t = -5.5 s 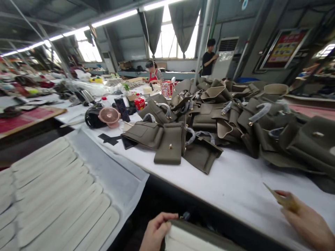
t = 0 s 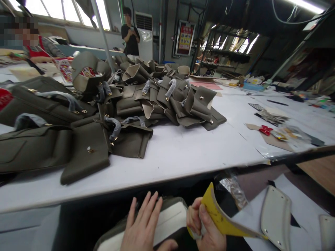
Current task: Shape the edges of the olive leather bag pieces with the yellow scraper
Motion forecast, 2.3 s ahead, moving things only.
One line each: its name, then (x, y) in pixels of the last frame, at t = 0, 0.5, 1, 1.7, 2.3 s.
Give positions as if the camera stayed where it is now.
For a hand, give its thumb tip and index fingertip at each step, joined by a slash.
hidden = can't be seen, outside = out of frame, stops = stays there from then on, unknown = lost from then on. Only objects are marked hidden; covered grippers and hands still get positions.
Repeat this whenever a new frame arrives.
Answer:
yellow scraper: (226, 222) (203, 220) (216, 217) (239, 211) (212, 195)
olive leather bag with white padding: (154, 224) (140, 226) (139, 230) (144, 224) (144, 220)
left hand: (167, 238)/(161, 201) (178, 228)/(172, 197) (176, 230)/(172, 198) (178, 227)/(174, 196) (186, 223)/(184, 197)
right hand: (203, 204)/(195, 207) (188, 209)/(183, 211) unknown

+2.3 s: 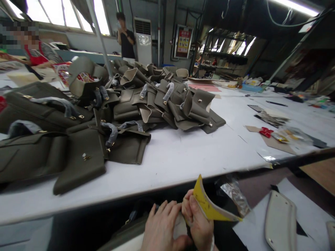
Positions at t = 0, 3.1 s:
yellow scraper: (212, 208) (187, 158)
olive leather bag with white padding: (139, 236) (182, 229)
left hand: (185, 237)/(183, 207) (186, 225)/(189, 200)

